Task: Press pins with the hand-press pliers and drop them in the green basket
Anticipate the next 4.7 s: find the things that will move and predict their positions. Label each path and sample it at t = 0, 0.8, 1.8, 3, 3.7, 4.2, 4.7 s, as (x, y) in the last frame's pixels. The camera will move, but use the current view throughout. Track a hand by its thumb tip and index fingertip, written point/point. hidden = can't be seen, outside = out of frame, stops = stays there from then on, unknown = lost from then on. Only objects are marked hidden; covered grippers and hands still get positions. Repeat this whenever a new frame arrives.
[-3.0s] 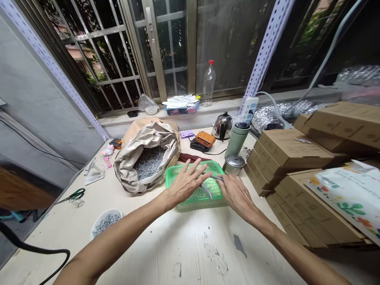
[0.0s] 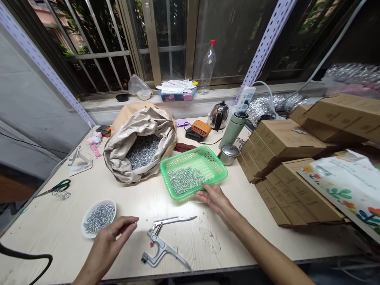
silver hand-press pliers: (162, 241) (159, 238) (160, 238) (165, 242) (170, 234) stops
small metal pin: hidden (147, 244) (150, 253) hidden hidden hidden hidden
left hand: (136, 225)/(137, 220) (146, 243)/(146, 249) (150, 251)/(147, 260) (166, 257)/(165, 221) (169, 241)/(170, 219) (170, 238)/(174, 228) (171, 236)/(172, 236)
right hand: (198, 180)/(204, 181) (176, 240)/(169, 237) (177, 238)/(170, 240) (170, 241)/(166, 220) (181, 229)/(175, 220) (180, 237)/(175, 234) (175, 232)/(176, 238)

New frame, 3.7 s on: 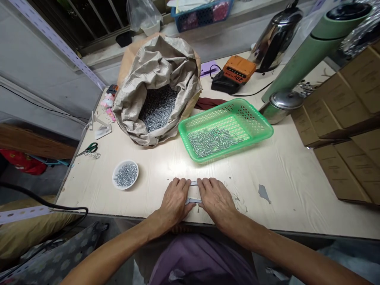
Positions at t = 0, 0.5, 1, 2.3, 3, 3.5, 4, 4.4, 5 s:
silver hand-press pliers: (193, 195) (195, 196) (193, 196) (205, 202) (180, 189) stops
left hand: (193, 200)/(193, 183) (193, 198)/(197, 191) (195, 196)/(195, 196) (175, 187)/(177, 188) (126, 165)/(130, 166) (124, 163)/(128, 166) (163, 193)/(164, 195) (170, 191)/(170, 196) (170, 196)/(167, 200)
right hand: (205, 192)/(198, 183) (204, 198)/(198, 194) (199, 194)/(200, 199) (220, 210)/(219, 213) (196, 192)/(197, 196) (192, 189)/(191, 191) (195, 191)/(191, 196) stops

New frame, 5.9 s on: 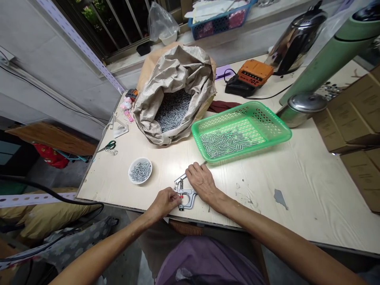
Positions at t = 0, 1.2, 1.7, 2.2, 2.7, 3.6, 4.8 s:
silver hand-press pliers: (188, 190) (188, 193) (190, 194) (200, 195) (199, 196) (201, 190) (193, 188)
left hand: (179, 200)/(178, 203) (185, 202)/(181, 207) (183, 201)/(179, 200) (200, 201)/(202, 184) (199, 204)/(201, 182) (172, 197)/(176, 201) (147, 161)/(149, 162)
right hand: (191, 170)/(188, 173) (196, 202)/(191, 172) (201, 196)/(201, 181) (210, 193)/(204, 185) (209, 199)/(203, 189) (221, 207)/(222, 210) (202, 188)/(202, 187)

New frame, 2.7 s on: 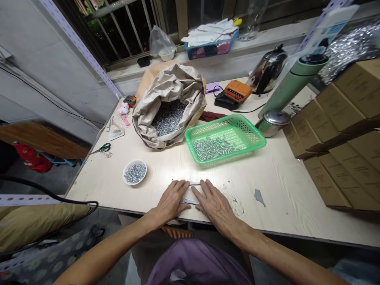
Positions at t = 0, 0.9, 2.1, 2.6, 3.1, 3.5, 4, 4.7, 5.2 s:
silver hand-press pliers: (190, 196) (192, 188) (185, 188) (185, 189) stops
left hand: (190, 203)/(192, 183) (165, 198)/(169, 201) (142, 163)/(144, 164) (146, 169)/(148, 172) (157, 195)/(165, 195) (175, 192)/(174, 195) (176, 197)/(174, 200) (174, 197)/(173, 203) (174, 196)/(172, 203)
right hand: (199, 198)/(194, 189) (209, 202)/(210, 205) (194, 188)/(193, 187) (194, 192)/(192, 193) (201, 195)/(194, 198) (200, 196)/(194, 197) (198, 197)/(193, 201) (192, 197)/(190, 190) (191, 196)/(192, 173)

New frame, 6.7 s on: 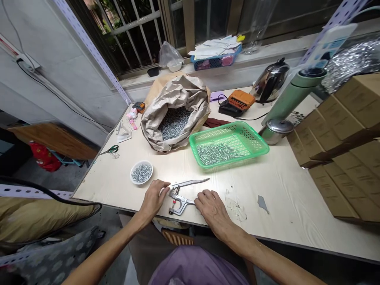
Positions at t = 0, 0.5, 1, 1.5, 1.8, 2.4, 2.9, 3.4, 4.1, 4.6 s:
left hand: (168, 187)/(171, 184) (174, 202)/(172, 206) (185, 166)/(188, 166) (143, 161)/(146, 163) (149, 165)/(149, 166) (162, 196)/(165, 198) (171, 198)/(170, 202) (172, 200)/(170, 206) (172, 204)/(167, 210) (172, 206)/(168, 211)

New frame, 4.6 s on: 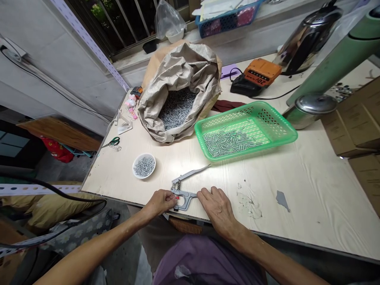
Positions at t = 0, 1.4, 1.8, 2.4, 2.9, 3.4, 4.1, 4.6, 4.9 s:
silver hand-press pliers: (185, 192) (186, 194) (210, 181) (257, 143) (241, 139) (193, 187) (190, 185) (192, 189) (193, 189)
left hand: (177, 201)/(174, 205) (177, 199)/(174, 199) (203, 180)/(209, 159) (247, 143)/(260, 121) (191, 138)/(192, 128) (145, 161)/(147, 163) (143, 163)/(148, 165) (153, 170)/(154, 172) (166, 187)/(170, 187)
right hand: (205, 195)/(201, 200) (200, 197)/(199, 182) (223, 175)/(211, 162) (258, 143)/(262, 129) (293, 135)/(280, 130) (221, 181)/(211, 175) (199, 193)/(196, 189) (206, 194)/(200, 193) (207, 195)/(199, 193)

